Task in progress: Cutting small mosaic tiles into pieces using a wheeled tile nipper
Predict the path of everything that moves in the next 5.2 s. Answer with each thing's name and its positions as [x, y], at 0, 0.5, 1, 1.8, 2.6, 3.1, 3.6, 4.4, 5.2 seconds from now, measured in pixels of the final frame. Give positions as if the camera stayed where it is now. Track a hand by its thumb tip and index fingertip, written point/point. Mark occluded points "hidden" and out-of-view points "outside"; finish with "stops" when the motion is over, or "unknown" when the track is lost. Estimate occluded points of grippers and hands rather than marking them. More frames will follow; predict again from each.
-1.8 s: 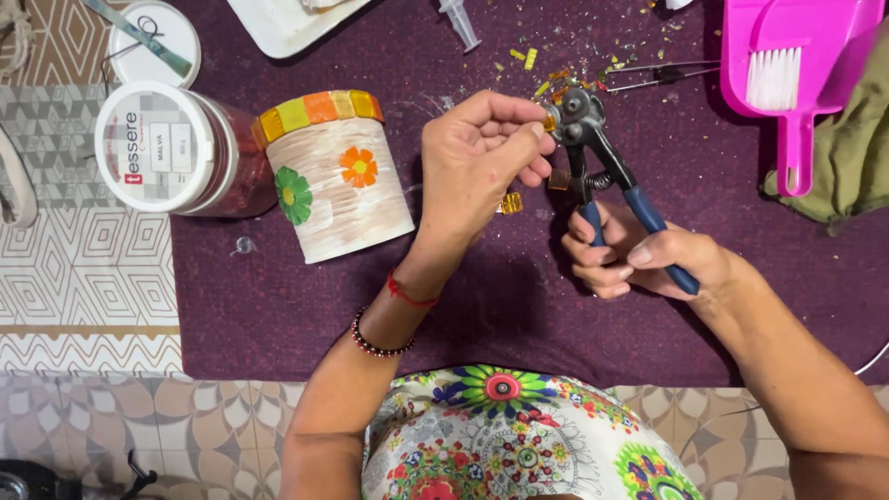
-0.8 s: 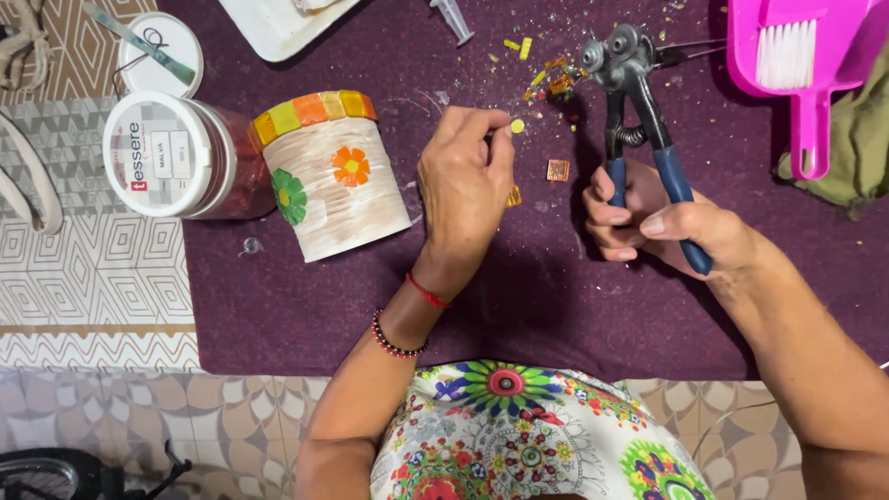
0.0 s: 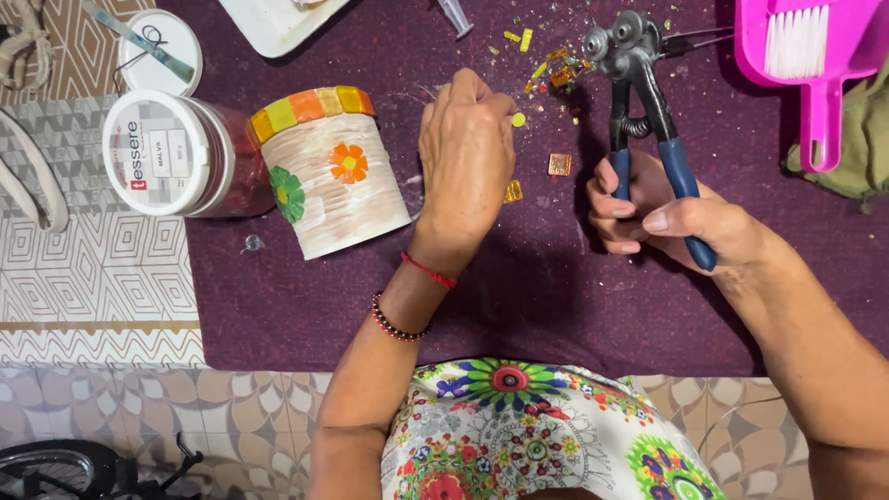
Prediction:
wheeled tile nipper with blue handles: [639, 111] [640, 113] [651, 104] [638, 107] [643, 104] [640, 105] [637, 114] [599, 145] [591, 155]
small amber glass tile piece: hidden hidden [495, 132] [499, 119] [504, 115] [504, 115] [518, 111] [545, 103] [541, 106]
left hand: [502, 118]/[506, 120] [511, 114]/[499, 90] [474, 122]/[471, 83] [491, 113]/[487, 74] [480, 117]/[488, 58] [487, 122]/[487, 45] [511, 110]/[522, 90] [536, 110]/[534, 101] [536, 108]/[535, 101]
right hand: [651, 230]/[612, 186] [654, 234]/[613, 190] [653, 224]/[620, 182] [645, 225]/[613, 184] [644, 220]/[615, 180] [642, 223]/[613, 182] [641, 232]/[610, 188] [633, 257]/[585, 219] [617, 264]/[585, 227]

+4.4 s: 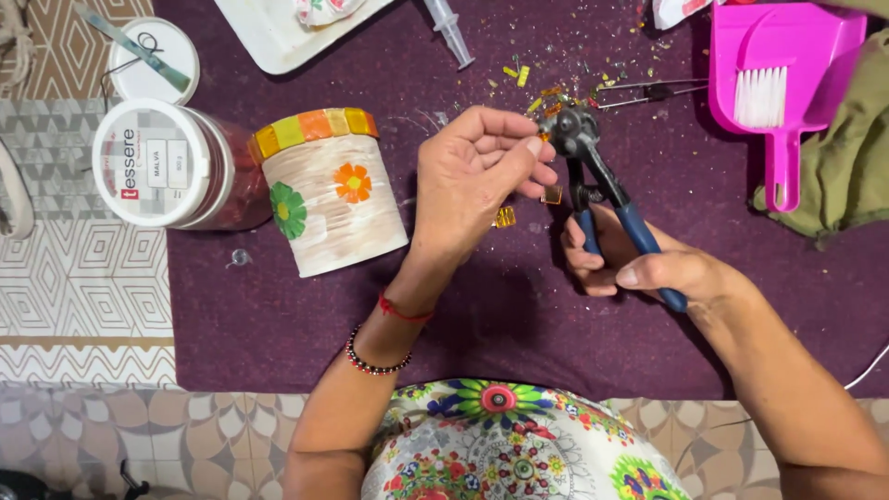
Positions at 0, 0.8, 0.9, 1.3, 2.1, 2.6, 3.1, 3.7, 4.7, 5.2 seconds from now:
wheeled tile nipper with blue handles: [594, 178] [585, 187] [585, 186] [585, 185] [628, 150] [620, 152] [617, 154] [614, 156] [655, 138] [692, 127]
small amber glass tile piece: [545, 136] [540, 139] [539, 139] [541, 138] [498, 115] [503, 129] [507, 141] stops
left hand: [538, 143]/[535, 134] [537, 140]/[535, 134] [537, 139]/[535, 135] [534, 139]/[534, 134] [491, 119]/[494, 110] [491, 142]/[501, 137] [484, 152]/[496, 100] [488, 146]/[504, 98] [465, 206]/[505, 121] [490, 220]/[490, 213]
right hand: [626, 284]/[579, 246] [610, 291]/[578, 254] [608, 291]/[580, 254] [603, 288]/[582, 254] [644, 255]/[615, 224] [644, 260]/[605, 225] [638, 260]/[601, 225] [635, 261]/[598, 227] [635, 251]/[625, 209] [670, 235]/[642, 200]

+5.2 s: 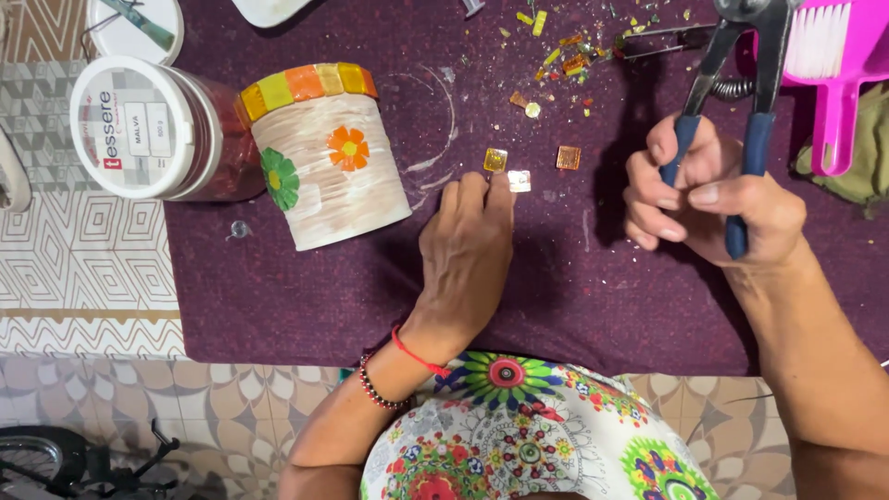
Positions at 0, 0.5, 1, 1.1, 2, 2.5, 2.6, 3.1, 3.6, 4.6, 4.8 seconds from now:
wheeled tile nipper with blue handles: [736, 76] [731, 77] [712, 81] [696, 89] [639, 115] [643, 120] [643, 120] [716, 104] [801, 96] [626, 136] [624, 136]
left hand: [499, 188]/[499, 181] [547, 105]/[562, 79] [588, 35]/[572, 51] [588, 39]/[590, 15] [569, 85]/[545, 20] [557, 64]/[554, 48] [560, 65]/[570, 32] [582, 85]/[578, 64] [585, 95]/[586, 75] [571, 82]/[564, 71] [567, 82]/[565, 74]
right hand: [701, 204]/[671, 165] [696, 203]/[679, 159] [687, 214]/[662, 164] [683, 220]/[651, 172] [654, 233]/[622, 194] [658, 241]/[623, 193] [654, 240]/[619, 195] [651, 224]/[655, 166] [677, 215]/[683, 143] [642, 241]/[619, 210] [639, 244]/[627, 213]

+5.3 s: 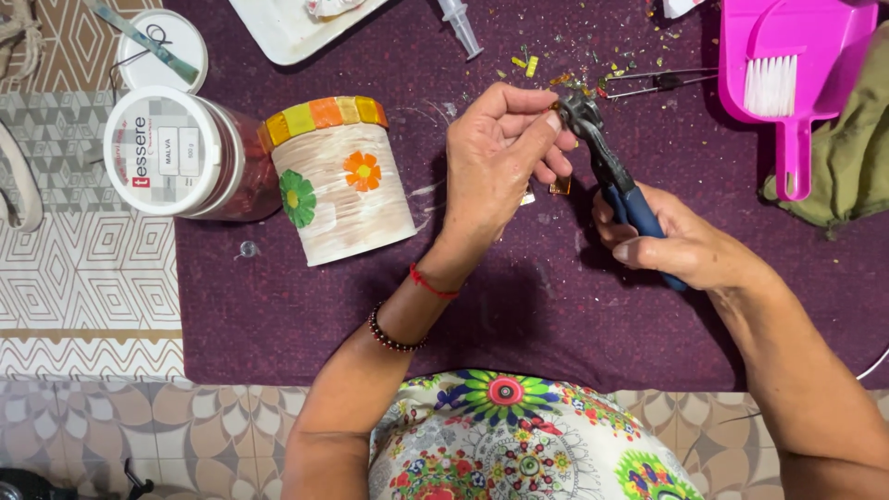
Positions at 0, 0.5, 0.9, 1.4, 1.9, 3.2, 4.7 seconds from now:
left hand: [555, 116]/[555, 107] [554, 114]/[553, 106] [555, 116]/[554, 109] [565, 118]/[554, 107] [560, 119]/[555, 119] [559, 119]/[553, 118] [564, 124]/[559, 125]
right hand: [620, 256]/[617, 234] [605, 247]/[605, 231] [612, 250]/[612, 233] [637, 258]/[596, 228] [625, 257]/[600, 230] [613, 261]/[591, 229] [612, 262]/[586, 231]

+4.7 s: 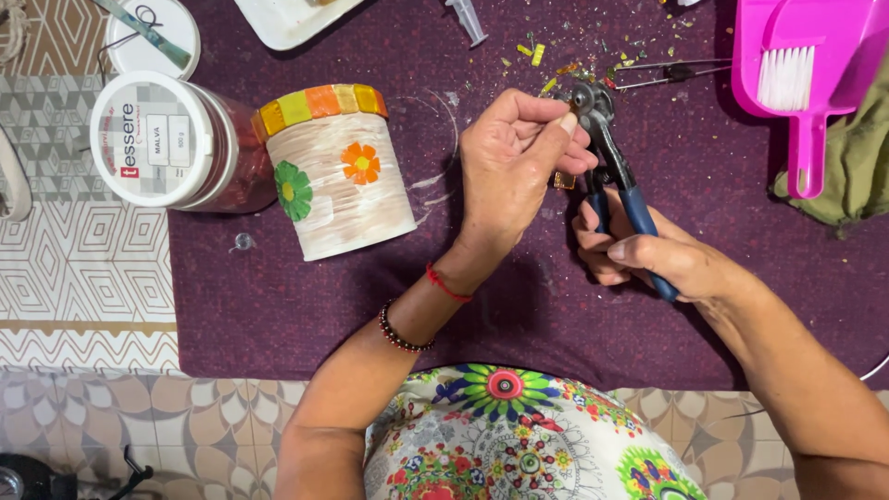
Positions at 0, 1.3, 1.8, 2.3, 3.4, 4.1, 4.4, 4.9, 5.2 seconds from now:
orange glass tile piece: [574, 110] [559, 109] [557, 109] [554, 108] stops
left hand: [572, 117]/[566, 117] [564, 123]/[567, 100] [557, 127]/[564, 101] [555, 122]/[563, 97] [554, 115]/[559, 95] stops
right hand: [617, 260]/[591, 227] [635, 266]/[603, 233] [627, 262]/[604, 233] [633, 267]/[601, 234] [616, 250]/[610, 232] [628, 261]/[603, 232] [618, 249]/[613, 233] [642, 268]/[601, 237] [627, 257]/[604, 233]

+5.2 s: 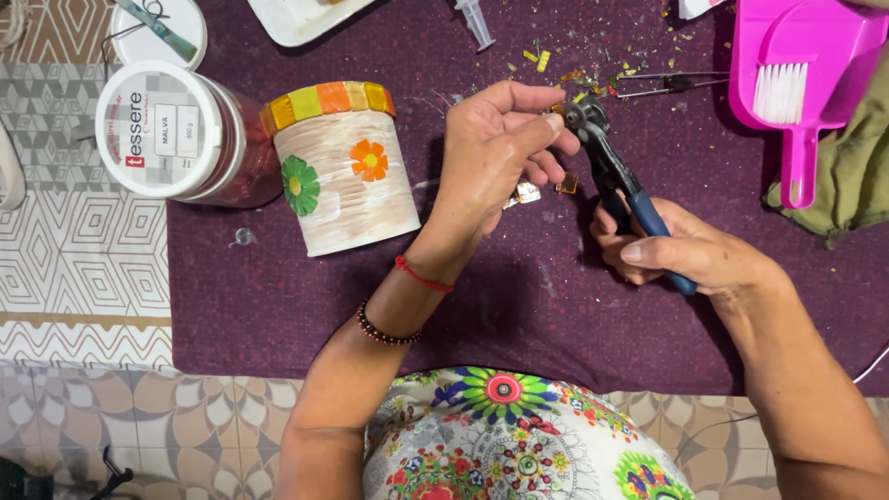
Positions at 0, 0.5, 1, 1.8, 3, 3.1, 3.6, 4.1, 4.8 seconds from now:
wheeled tile nipper with blue handles: [611, 169] [613, 169] [612, 168] [610, 167] [666, 158] [665, 167] [670, 145] [667, 152] [712, 127]
orange glass tile piece: [557, 110] [560, 109] [559, 109] [563, 114] [582, 104] [593, 102] [574, 90] [572, 93] hidden
left hand: [560, 119]/[564, 103] [560, 123]/[567, 103] [559, 117]/[565, 102] [565, 130]/[568, 107] [574, 106]/[571, 95] [583, 107]/[582, 97] [568, 102]/[565, 92] [569, 104]/[576, 82] [575, 112]/[576, 102]
right hand: [629, 260]/[606, 237] [641, 265]/[604, 236] [614, 253]/[616, 240] [634, 260]/[603, 238] [655, 250]/[639, 212] [647, 241]/[638, 191] [642, 212]/[725, 112] [648, 217]/[731, 120] [657, 196]/[651, 158]

